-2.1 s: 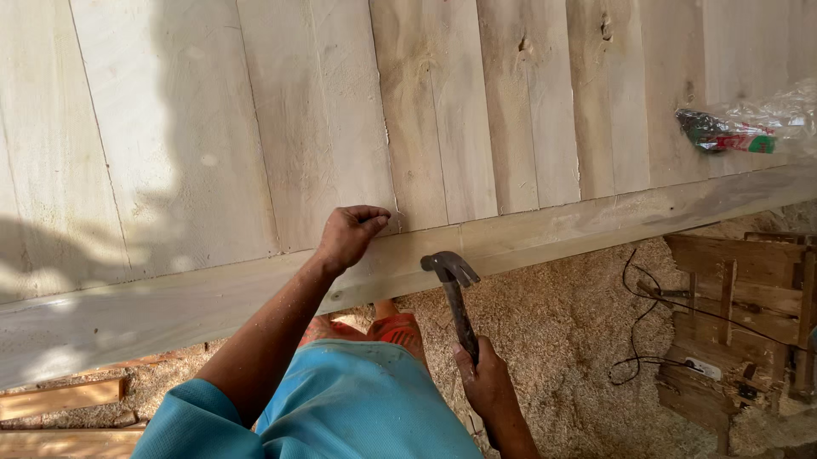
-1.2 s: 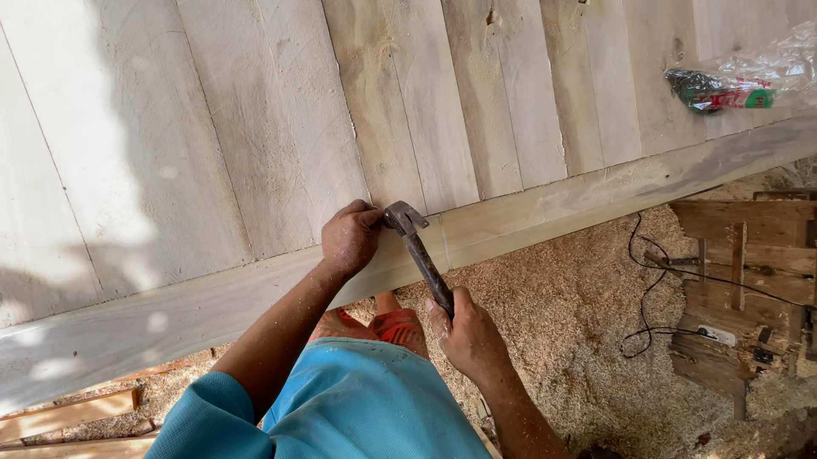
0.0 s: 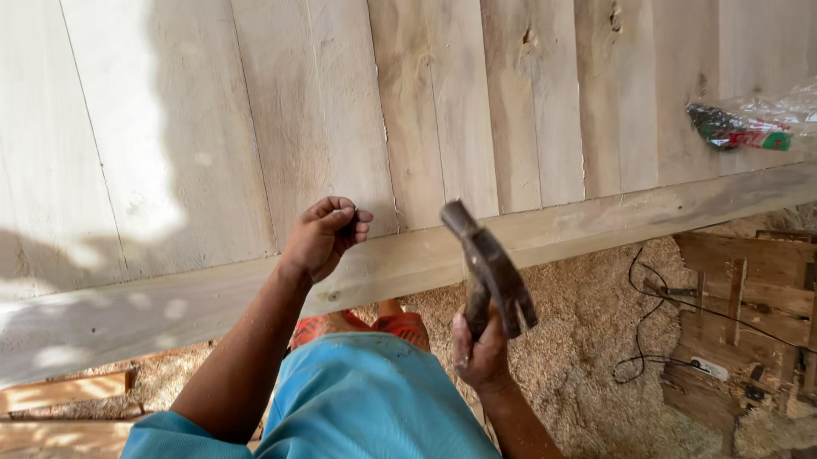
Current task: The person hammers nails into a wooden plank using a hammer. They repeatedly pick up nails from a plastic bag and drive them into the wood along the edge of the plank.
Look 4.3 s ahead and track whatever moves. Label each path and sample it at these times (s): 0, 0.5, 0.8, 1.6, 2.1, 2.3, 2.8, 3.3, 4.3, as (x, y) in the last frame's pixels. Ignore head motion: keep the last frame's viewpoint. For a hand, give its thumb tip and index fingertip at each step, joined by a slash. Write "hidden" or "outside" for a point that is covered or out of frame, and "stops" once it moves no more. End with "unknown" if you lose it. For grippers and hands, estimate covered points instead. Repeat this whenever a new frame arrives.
claw hammer: (485, 278) (437, 246) (412, 248) (486, 289) (512, 289) (533, 273) (557, 232) (627, 223) (512, 229)
bunch of small nails: (350, 226) (350, 220) (335, 216) hidden hidden hidden hidden (452, 182) (449, 208)
left hand: (346, 211)/(351, 211) (345, 203)/(350, 207) (332, 194)/(338, 197) (420, 206)/(424, 207) (495, 204)/(492, 202) (495, 207)/(490, 204) (490, 210)/(492, 202) (452, 164)/(465, 169) (452, 190)/(456, 187)
right hand: (456, 309)/(464, 308) (443, 308)/(456, 312) (427, 300)/(442, 298) (482, 336)/(489, 347) (510, 332)/(509, 348) (530, 320)/(528, 334) (561, 297)/(562, 304) (587, 292)/(582, 286) (509, 278)/(516, 285)

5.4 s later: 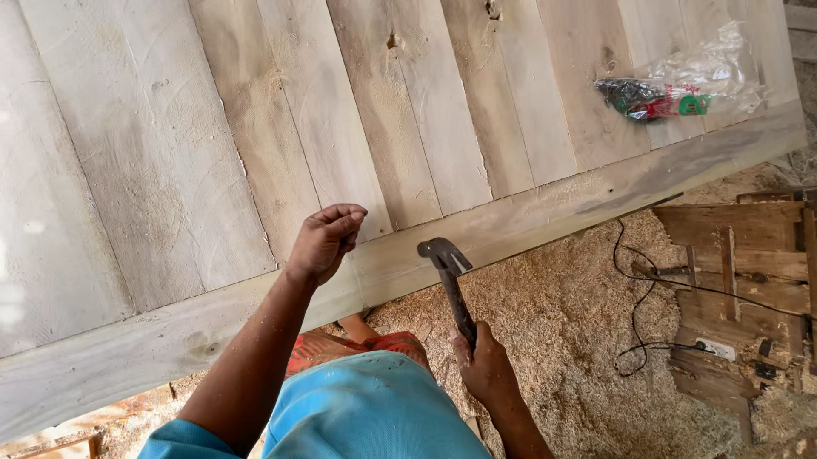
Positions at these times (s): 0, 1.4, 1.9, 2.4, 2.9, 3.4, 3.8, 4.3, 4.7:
claw hammer: (451, 284) (444, 245) (476, 248) (428, 251) (432, 237) (429, 257) (516, 270) (531, 223) (532, 211)
left hand: (356, 217)/(360, 216) (403, 223)/(396, 223) (372, 193)/(377, 191) (347, 202)/(353, 191) (342, 204)/(342, 206) (365, 197)/(370, 194) (473, 192)/(474, 190) (488, 192)/(487, 190) (486, 192)/(486, 192)
right hand: (453, 333)/(466, 341) (457, 299)/(472, 304) (465, 301)/(476, 288) (446, 299)/(458, 301) (438, 298)/(450, 295) (447, 299)/(461, 298) (517, 318)/(520, 333) (535, 276)/(538, 288) (534, 263)/(541, 277)

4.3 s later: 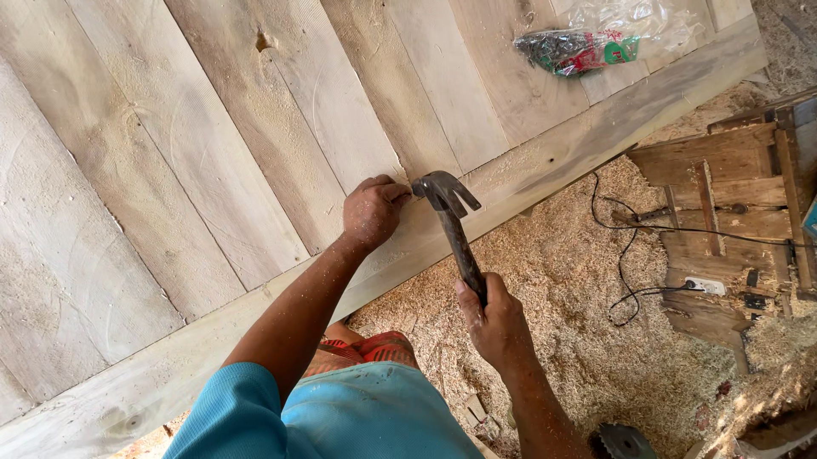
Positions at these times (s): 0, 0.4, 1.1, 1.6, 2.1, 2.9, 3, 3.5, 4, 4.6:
claw hammer: (452, 227) (449, 214) (486, 181) (465, 232) (437, 226) (462, 262) (467, 253) (462, 209) (459, 197) (524, 199)
bunch of small nails: hidden hidden hidden hidden hidden hidden hidden hidden (354, 174) (362, 193)
left hand: (407, 195)/(407, 193) (407, 195)/(408, 194) (386, 173)/(386, 173) (368, 164)/(374, 163) (337, 186)/(341, 185) (422, 188)/(420, 184) (424, 188)/(421, 186) (428, 191)/(424, 186) (348, 164)/(361, 160) (362, 174)/(362, 172)
right hand: (460, 288)/(471, 295) (455, 274)/(470, 285) (476, 276)/(483, 271) (454, 279)/(460, 282) (441, 281)/(455, 277) (469, 311)/(476, 325) (475, 306)/(480, 321) (473, 263)/(487, 272) (479, 261)/(487, 265) (501, 258)/(506, 245)

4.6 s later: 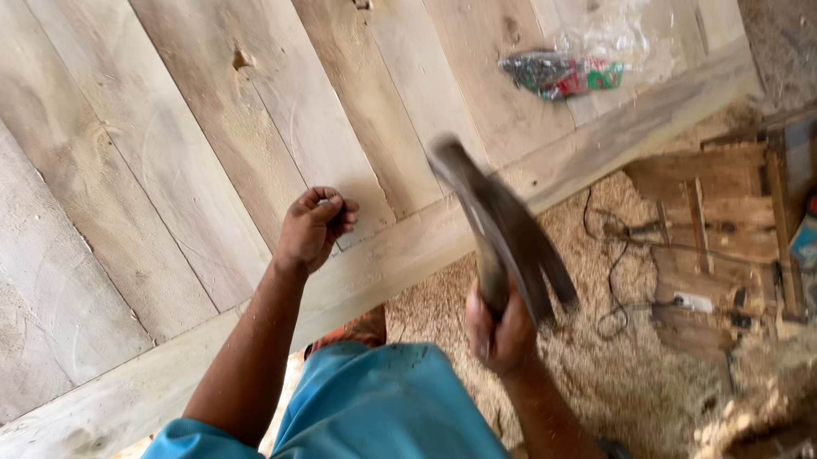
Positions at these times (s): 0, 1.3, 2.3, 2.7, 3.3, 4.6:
claw hammer: (494, 236) (426, 240) (536, 194) (552, 176) (529, 202) (555, 216)
left hand: (337, 199)/(338, 197) (351, 192)/(359, 186) (486, 169)/(486, 165) (481, 161)/(487, 161) (451, 152)/(457, 141) (502, 156)/(504, 145)
right hand: (468, 296)/(476, 280) (440, 292)/(455, 293) (540, 251)/(543, 263) (563, 245)/(568, 253) (541, 237)/(547, 242) (558, 261)/(563, 269)

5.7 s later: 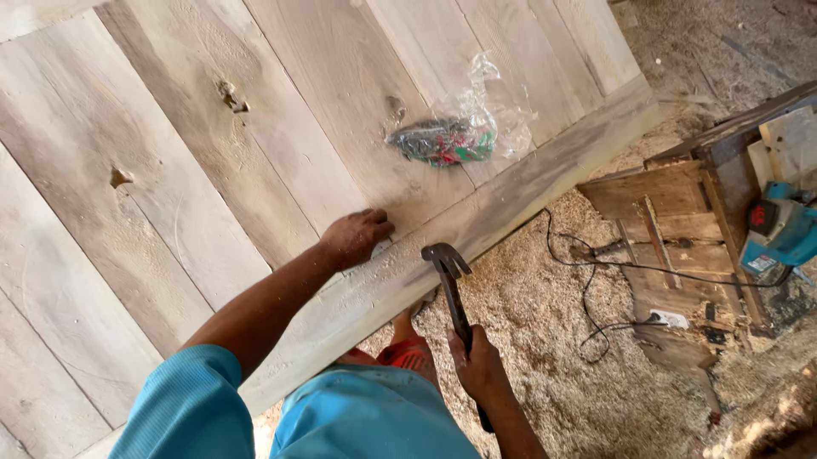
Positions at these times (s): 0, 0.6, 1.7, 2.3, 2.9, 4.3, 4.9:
claw hammer: (451, 288) (451, 292) (453, 294) (452, 294) (451, 295) (451, 295) (446, 267)
left hand: (376, 238)/(391, 234) (385, 242)/(396, 236) (357, 218)/(366, 206) (353, 212)/(355, 213) (383, 224)/(380, 222) (368, 231)/(368, 230) (396, 236)/(399, 231)
right hand: (453, 335)/(463, 344) (452, 338)/(461, 346) (450, 337)/(462, 347) (450, 335)/(460, 345) (450, 336)/(460, 348) (448, 337)/(458, 350) (456, 324)/(464, 326)

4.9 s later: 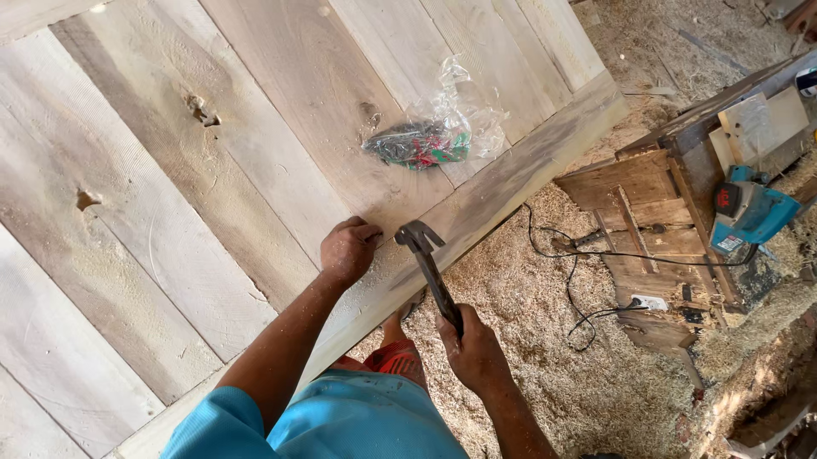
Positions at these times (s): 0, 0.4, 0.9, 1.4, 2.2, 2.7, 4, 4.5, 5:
claw hammer: (428, 266) (412, 260) (406, 257) (444, 280) (439, 295) (436, 269) (426, 246) (456, 270) (434, 265)
left hand: (376, 238)/(378, 233) (376, 241)/(379, 236) (352, 217)/(356, 210) (366, 232)/(364, 228) (376, 230)/(374, 225) (378, 233)/(380, 230) (374, 242)/(376, 238) (324, 258)/(332, 246) (324, 236)/(330, 229)
right hand: (441, 322)/(449, 324) (426, 312)/(434, 319) (419, 302)/(432, 300) (449, 337)/(453, 339) (455, 338)/(463, 348) (453, 320)/(461, 329) (443, 320)/(452, 312) (443, 332)/(456, 308) (424, 310)/(430, 306)

